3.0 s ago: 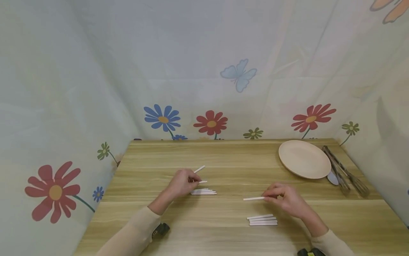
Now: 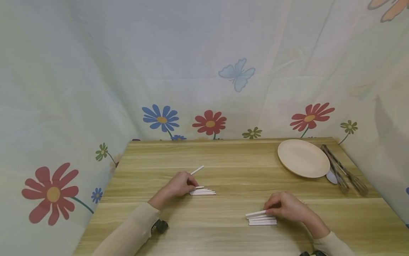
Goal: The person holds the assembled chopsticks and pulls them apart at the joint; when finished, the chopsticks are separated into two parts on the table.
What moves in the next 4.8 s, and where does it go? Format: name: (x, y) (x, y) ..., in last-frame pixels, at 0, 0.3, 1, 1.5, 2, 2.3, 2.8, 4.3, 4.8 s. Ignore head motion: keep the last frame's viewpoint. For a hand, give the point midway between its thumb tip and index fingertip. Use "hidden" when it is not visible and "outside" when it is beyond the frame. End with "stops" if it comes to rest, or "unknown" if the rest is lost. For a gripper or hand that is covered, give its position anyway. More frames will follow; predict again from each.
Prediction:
left hand: (193, 186) (193, 186) (193, 187) (191, 181) (186, 175) (183, 176) (182, 178) (183, 178) (187, 177)

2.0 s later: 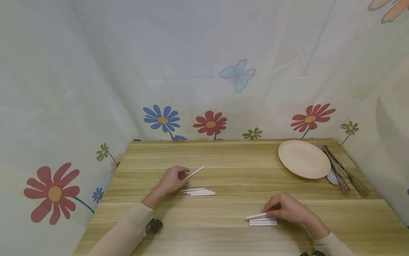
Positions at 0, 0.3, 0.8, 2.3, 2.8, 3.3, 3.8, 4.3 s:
white chopstick outer tube: (196, 172) (194, 172) (194, 173) (198, 173) (203, 173) (212, 173) (220, 173) (226, 176)
thin white chopstick tip section: hidden hidden hidden hidden hidden (197, 176) (203, 175) (208, 176)
left hand: (186, 175) (183, 177) (182, 178) (184, 178) (188, 178) (195, 175) (201, 174) (207, 175)
right hand: (260, 212) (260, 212) (260, 213) (261, 210) (261, 207) (257, 194) (248, 182) (239, 175)

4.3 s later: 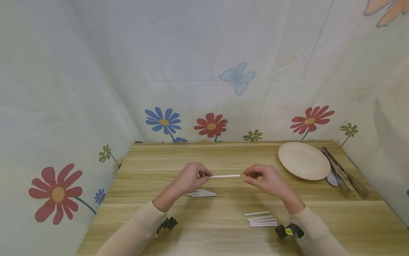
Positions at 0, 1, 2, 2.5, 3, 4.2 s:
white chopstick outer tube: (226, 176) hidden (254, 182) (255, 189) (255, 195) (255, 203)
thin white chopstick tip section: (209, 177) hidden (201, 174) (201, 175) (200, 178) (200, 183)

